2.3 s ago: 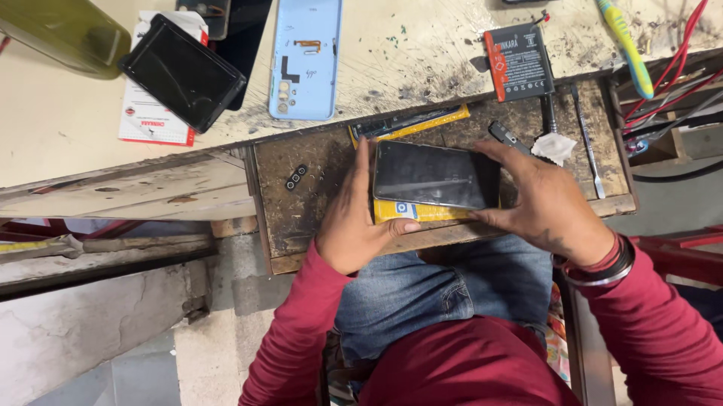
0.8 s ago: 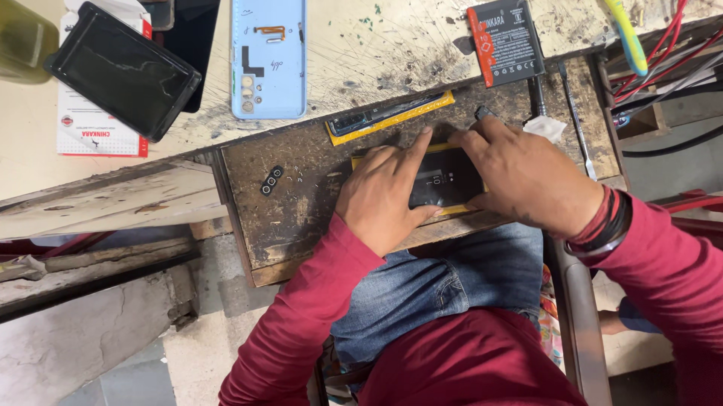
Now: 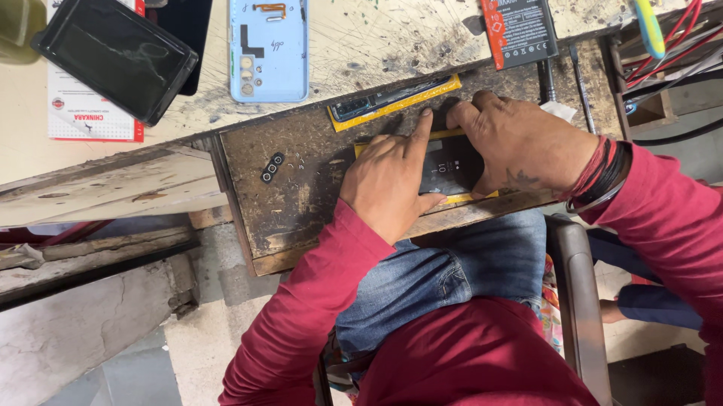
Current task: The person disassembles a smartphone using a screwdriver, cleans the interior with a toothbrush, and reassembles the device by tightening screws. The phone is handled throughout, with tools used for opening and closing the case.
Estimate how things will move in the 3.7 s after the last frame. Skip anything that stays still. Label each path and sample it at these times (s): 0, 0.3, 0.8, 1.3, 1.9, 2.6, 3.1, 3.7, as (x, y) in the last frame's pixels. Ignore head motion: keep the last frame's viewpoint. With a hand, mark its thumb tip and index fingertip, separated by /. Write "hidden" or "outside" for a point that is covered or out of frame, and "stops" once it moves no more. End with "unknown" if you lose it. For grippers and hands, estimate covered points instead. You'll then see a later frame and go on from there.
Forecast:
left hand: (441, 202)/(425, 109) (442, 202)/(424, 110) (443, 203)/(425, 110) (441, 201)/(424, 111) (439, 197)/(420, 109) (427, 200)/(398, 116) (407, 209)/(365, 128) (410, 203)/(375, 135)
right hand: (477, 196)/(453, 119) (474, 199)/(452, 120) (475, 197)/(455, 123) (473, 196)/(452, 125) (475, 189)/(454, 120) (476, 183)/(464, 118) (543, 179)/(513, 143) (556, 170)/(503, 150)

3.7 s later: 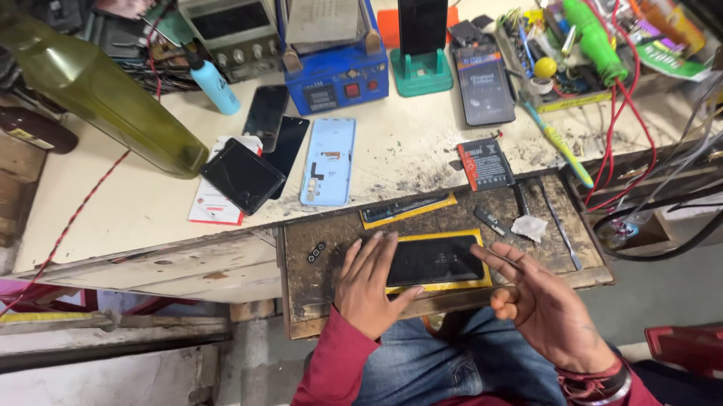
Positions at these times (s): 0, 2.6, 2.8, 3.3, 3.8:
left hand: (420, 289)/(392, 232) (338, 339)/(331, 335) (325, 349)/(317, 342) (381, 309)/(365, 280) (407, 302)/(387, 231)

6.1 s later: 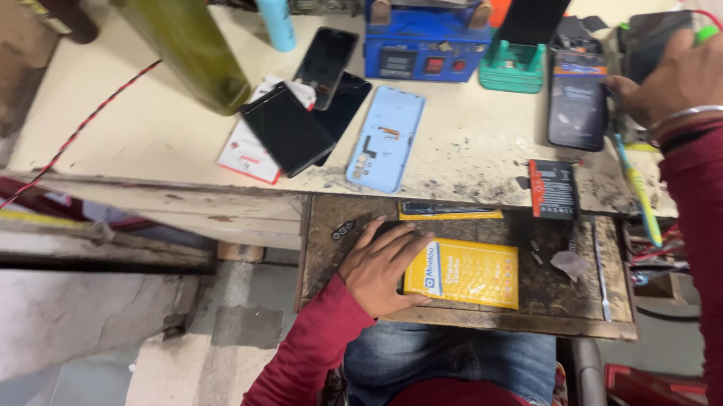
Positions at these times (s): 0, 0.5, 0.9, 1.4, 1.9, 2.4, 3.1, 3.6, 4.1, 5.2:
black smartphone: (657, 42) (675, 66) stops
yellow Meetoo bubble envelope: (461, 272) (461, 272) (461, 272) (459, 275) (526, 286) (562, 259) (475, 224) (480, 220) stops
opened smartphone with exposed internals: (448, 209) (448, 209) (448, 209) (448, 211) (439, 222) (454, 266) (458, 275) (457, 273) (458, 274) (463, 281)
yellow padded envelope: (451, 215) (451, 215) (451, 215) (455, 216) (446, 232) (462, 269) (466, 279) (466, 276) (464, 283) (464, 283)
precision screwdriver: (573, 239) (573, 239) (573, 239) (573, 239) (573, 239) (573, 239) (573, 239) (563, 232) (605, 253) (558, 268)
left hand: (423, 302)/(428, 236) (417, 286)/(420, 252) (425, 246)/(423, 207) (440, 220)/(410, 206) (427, 242)/(409, 206) (435, 300)/(440, 231) (437, 308)/(444, 239) (436, 307)/(444, 241) (439, 302)/(443, 238) (389, 238)/(391, 228)
right hand: (588, 70)/(687, 38) (643, 116)/(681, 88) (495, 281)/(495, 262) (480, 308)/(474, 272) (568, 324)/(554, 293) (611, 289)/(593, 267) (504, 247)/(498, 223) (560, 242)/(573, 233) (577, 259)/(597, 254) (549, 269)/(564, 262)

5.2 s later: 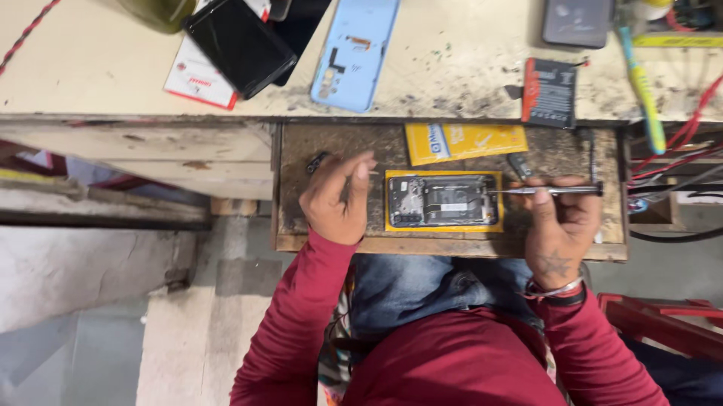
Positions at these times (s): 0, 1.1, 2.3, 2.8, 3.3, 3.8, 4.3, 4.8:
precision screwdriver: (550, 191) (550, 195) (551, 195) (451, 160) (443, 169) (443, 169) (440, 172) (437, 178)
left hand: (365, 164)/(368, 154) (397, 72)/(395, 64) (400, 170)/(403, 157) (408, 182)/(407, 159) (406, 184)/(405, 161) (402, 184)/(400, 161) (404, 184)/(404, 164) (405, 186)/(409, 162)
right hand: (541, 192)/(557, 185) (534, 197)/(549, 186) (539, 198)/(555, 193) (445, 172)/(480, 131) (431, 183)/(456, 146) (430, 180)/(455, 148) (429, 185)/(450, 155) (430, 187)/(449, 164)

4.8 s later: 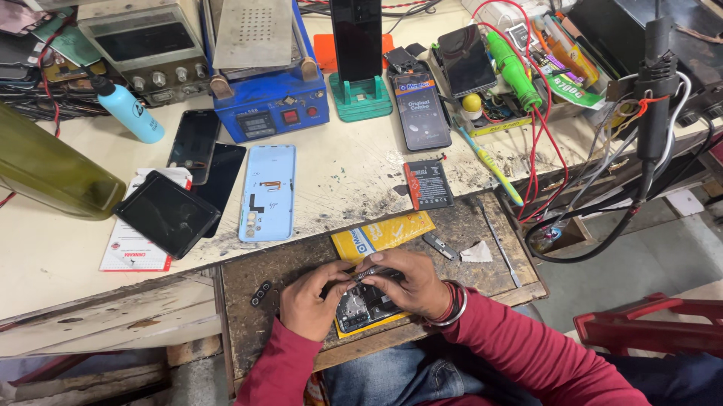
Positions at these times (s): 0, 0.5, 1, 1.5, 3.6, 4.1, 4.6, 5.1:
precision screwdriver: (367, 273) (372, 274) (406, 257) (387, 274) (335, 282) (340, 292) (346, 293) (416, 181)
right hand: (368, 280)/(374, 257) (366, 280)/(370, 261) (402, 267)/(414, 227) (386, 285)/(389, 250) (356, 307)/(343, 282) (362, 301)/(338, 290) (366, 304)/(346, 290) (389, 193)/(422, 173)

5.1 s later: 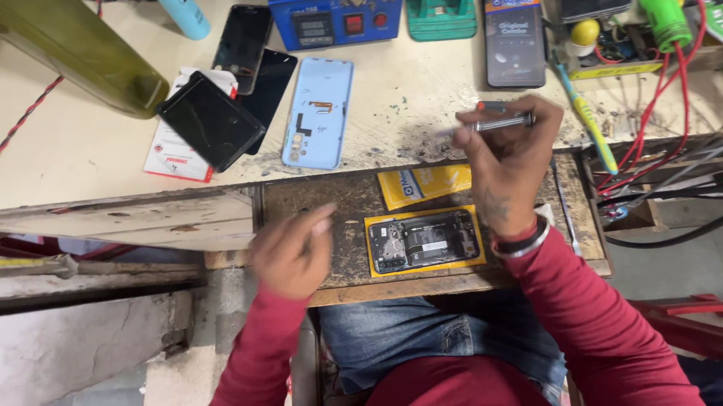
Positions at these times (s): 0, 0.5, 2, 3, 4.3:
precision screwdriver: (490, 125) (439, 109) (415, 191) (390, 218) (391, 215)
left hand: (314, 224)/(321, 211) (347, 210)/(356, 198) (385, 217)/(375, 190) (385, 217)/(381, 196) (384, 218)/(381, 201)
right hand: (454, 135)/(500, 116) (420, 111)/(456, 94) (409, 195)/(438, 173) (399, 230)/(391, 202) (393, 229)/(387, 199)

